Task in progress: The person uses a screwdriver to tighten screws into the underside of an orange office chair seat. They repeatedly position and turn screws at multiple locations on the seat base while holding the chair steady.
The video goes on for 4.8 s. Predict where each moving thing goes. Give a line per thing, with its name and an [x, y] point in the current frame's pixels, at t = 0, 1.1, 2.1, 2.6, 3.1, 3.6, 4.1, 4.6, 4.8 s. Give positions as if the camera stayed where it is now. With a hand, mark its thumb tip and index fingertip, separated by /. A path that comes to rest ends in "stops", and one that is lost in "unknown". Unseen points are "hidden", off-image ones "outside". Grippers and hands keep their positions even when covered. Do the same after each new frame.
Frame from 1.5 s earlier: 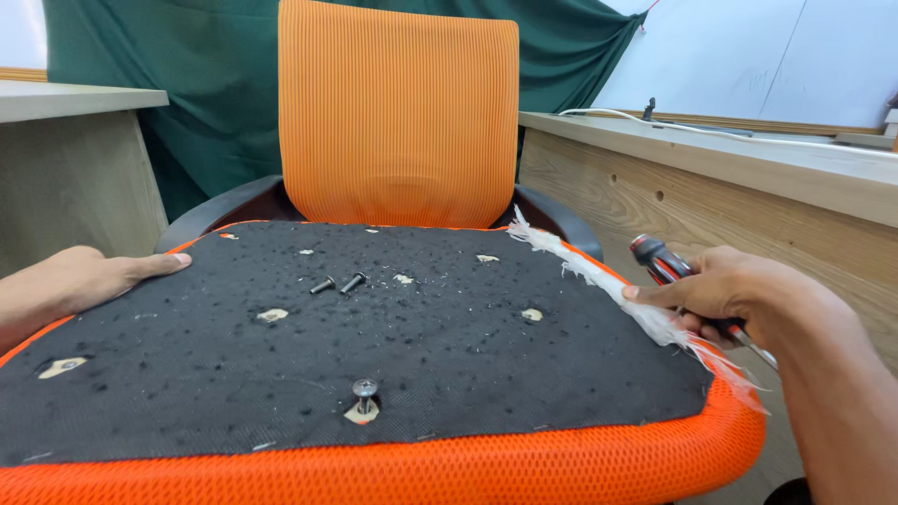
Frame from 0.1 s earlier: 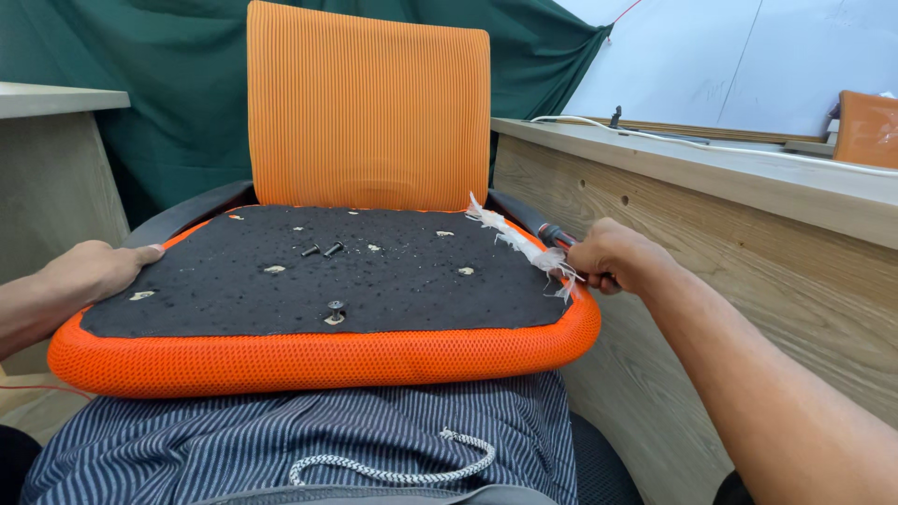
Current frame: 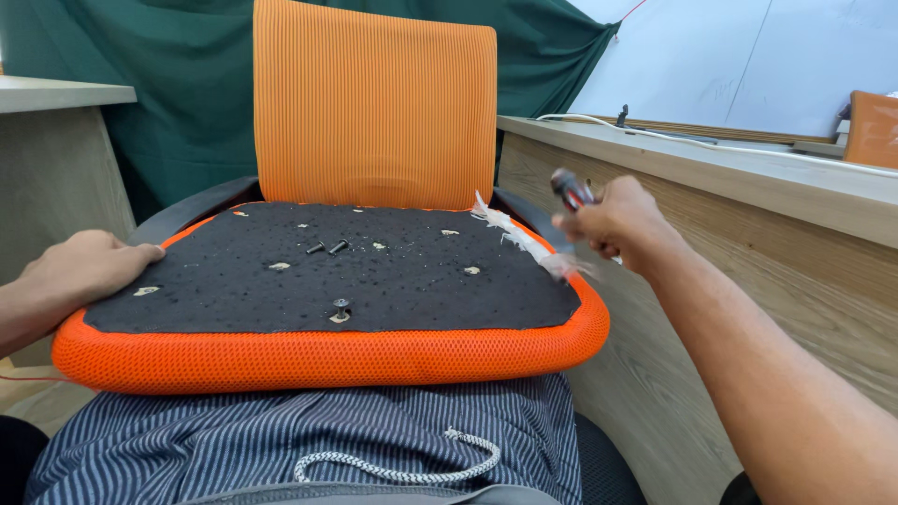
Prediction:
red and black screwdriver: [585, 210] [498, 192] [423, 191] [413, 196] [414, 195] [395, 179] [397, 193] [388, 186] [383, 184]
left hand: [156, 255]/[128, 272] [331, 318]/[335, 314] [341, 312]/[351, 289] [356, 318]/[358, 302] [357, 315]/[359, 302] [365, 282]/[359, 299] [352, 280]/[357, 294] [361, 276]/[362, 282] [359, 274]/[354, 282]
right hand: [562, 222]/[578, 232] [465, 210]/[480, 225] [379, 209]/[397, 216] [373, 219]/[390, 220] [376, 221]/[394, 221] [366, 184]/[367, 196] [412, 189]/[388, 149] [370, 167]/[397, 163] [370, 158]/[376, 159]

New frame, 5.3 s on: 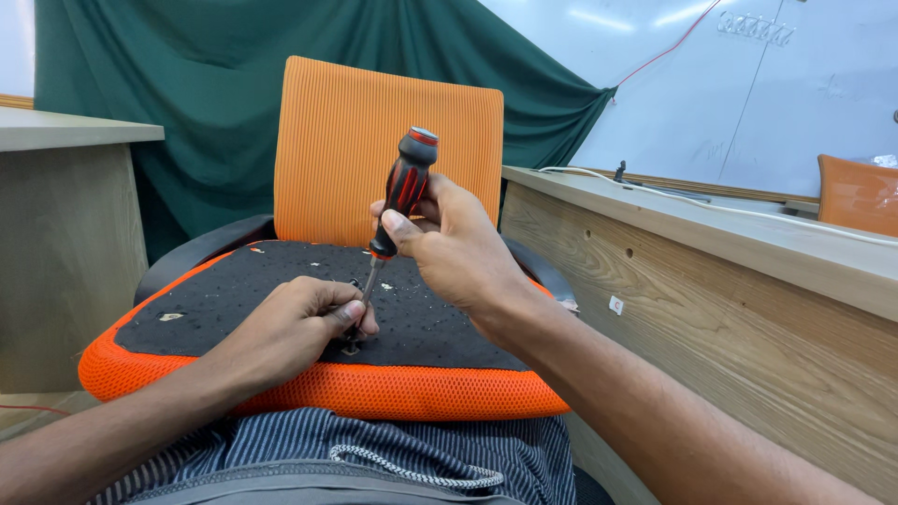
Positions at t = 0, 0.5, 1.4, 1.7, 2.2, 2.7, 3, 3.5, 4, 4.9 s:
left hand: [365, 304]/[365, 340] [368, 305]/[372, 300] [361, 304]/[375, 309] [375, 306]/[369, 315] [375, 310]/[368, 318] [365, 308]/[371, 309] [364, 305]/[379, 309] [364, 306]/[369, 328] [372, 309]/[366, 321] [364, 311]/[374, 308]
right hand: [385, 215]/[384, 199] [380, 215]/[398, 206] [391, 193]/[412, 143] [385, 182]/[408, 146] [393, 209]/[408, 214] [387, 226]/[394, 219] [385, 218]/[385, 208] [389, 228]/[381, 207] [379, 232]/[384, 228] [381, 237]/[382, 222]

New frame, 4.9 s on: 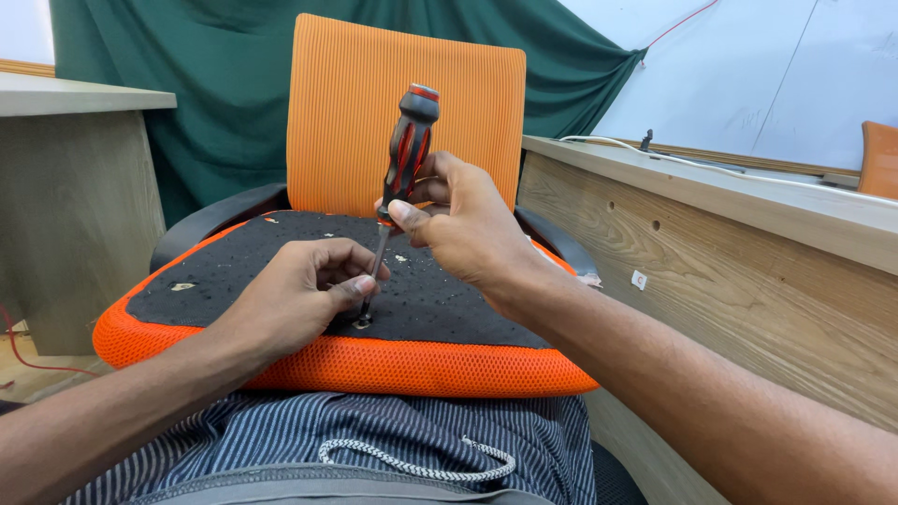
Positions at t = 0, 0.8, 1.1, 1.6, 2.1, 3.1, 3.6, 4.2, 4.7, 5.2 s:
left hand: [375, 283]/[385, 281] [388, 286]/[373, 290] [375, 281]/[390, 295] [376, 283]/[377, 289] [384, 289]/[374, 295] [371, 281]/[374, 306] [381, 282]/[378, 290] [390, 287]/[376, 297] [384, 285]/[380, 296] [378, 284]/[383, 291]
right hand: [393, 204]/[393, 188] [383, 209]/[401, 202] [382, 215]/[383, 188] [374, 215]/[375, 193] [379, 212]/[392, 208] [394, 197]/[388, 184] [381, 201]/[378, 191] [380, 206]/[395, 207] [391, 199]/[391, 188] [384, 201]/[373, 191]

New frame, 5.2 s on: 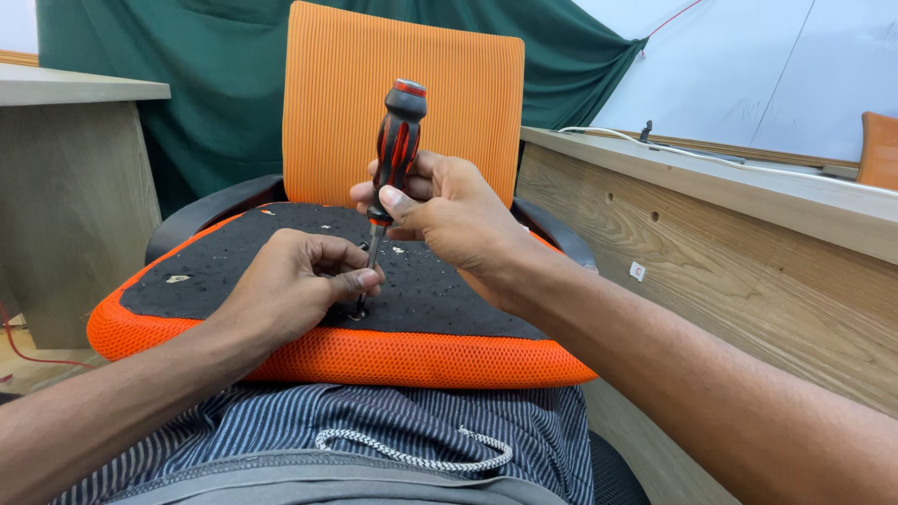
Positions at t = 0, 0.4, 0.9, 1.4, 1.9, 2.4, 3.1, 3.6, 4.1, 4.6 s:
red and black screwdriver: [384, 194] [395, 196] [384, 192] [376, 191] [381, 192] [387, 198] [387, 192] [431, 147] [490, 169] [502, 239]
left hand: [376, 276]/[381, 283] [377, 280]/[385, 295] [370, 277]/[385, 285] [369, 273]/[384, 290] [369, 271]/[382, 290] [371, 275]/[378, 298] [368, 278]/[382, 299] [376, 278]/[380, 267] [348, 272]/[339, 239] [368, 262]/[376, 261]
right hand: [381, 191]/[369, 181] [376, 204]/[389, 194] [365, 202]/[372, 189] [364, 155]/[360, 149] [377, 168]/[366, 167] [384, 153]/[368, 151] [370, 159]/[368, 179] [440, 105]/[440, 103] [488, 135]/[491, 144] [533, 197]/[521, 211]

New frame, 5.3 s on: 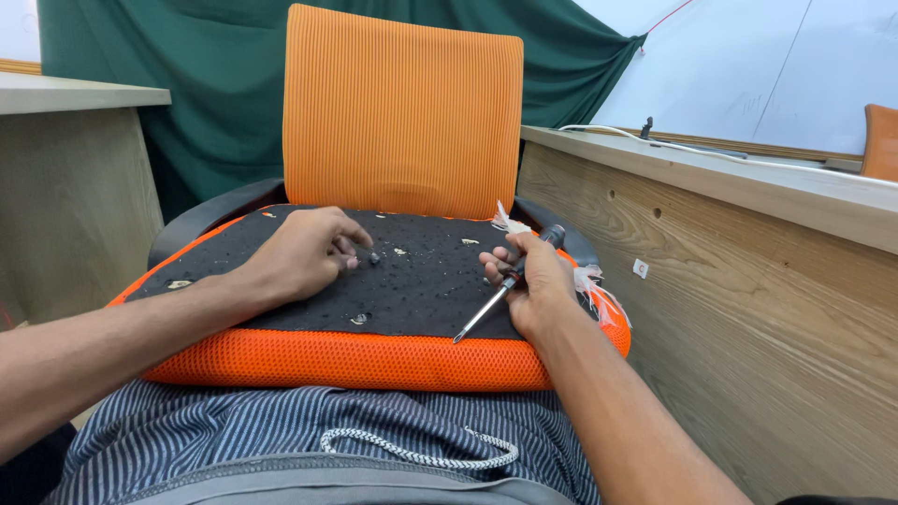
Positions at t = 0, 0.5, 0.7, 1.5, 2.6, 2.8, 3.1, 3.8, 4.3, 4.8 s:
red and black screwdriver: [514, 276] [507, 280] [507, 281] [503, 285] [525, 279] [559, 291] [555, 298] [544, 284] [530, 203] [506, 199]
dark metal screw: hidden hidden hidden hidden [283, 240] [208, 230] [213, 247] [222, 253] [229, 256] [238, 260]
dark metal screw: [373, 258] [350, 255] stops
left hand: [351, 261]/[368, 246] [391, 267]/[391, 255] [375, 265]/[373, 250] [398, 258]/[391, 238] [290, 253]/[298, 237] [218, 239]/[233, 244] [208, 236]/[225, 244] [218, 233]/[224, 243] [245, 265]/[250, 246] [241, 273]/[244, 253]
right hand: [516, 234]/[513, 242] [501, 239]/[498, 242] [502, 239]/[497, 242] [497, 240]/[496, 243] [540, 214]/[522, 237] [580, 221]/[565, 245] [594, 232]/[571, 261] [581, 219]/[556, 256] [545, 131]/[538, 153] [482, 184]/[483, 208]

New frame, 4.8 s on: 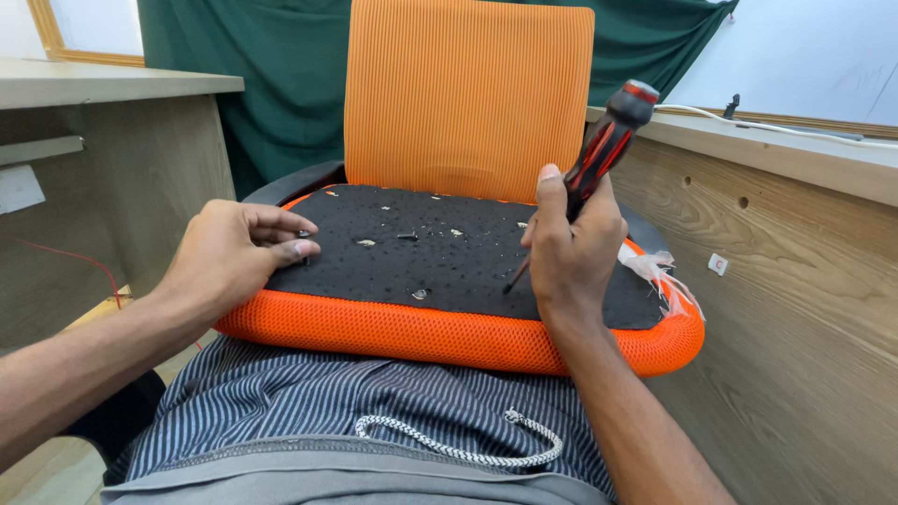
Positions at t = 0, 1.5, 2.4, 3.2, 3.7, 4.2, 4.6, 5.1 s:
red and black screwdriver: [578, 185] [441, 198] [439, 202] [403, 180] [326, 148] [296, 133] [274, 125] [254, 118]
dark metal screw: [305, 241] [263, 233] [260, 236] [262, 235] [264, 235] [260, 237] [258, 239] [265, 238]
left hand: [307, 254]/[310, 235] [267, 250]/[259, 224] [264, 253]/[268, 235] [263, 253]/[273, 216] [274, 260]/[276, 233] [272, 259]/[274, 235] [259, 255]/[272, 232] [268, 255]/[270, 244]
right hand: [553, 169]/[551, 194] [428, 169]/[421, 207] [436, 172]/[422, 213] [375, 179]/[385, 182] [289, 144]/[319, 142] [264, 138]/[294, 132] [253, 160]/[265, 158] [241, 160]/[246, 168]

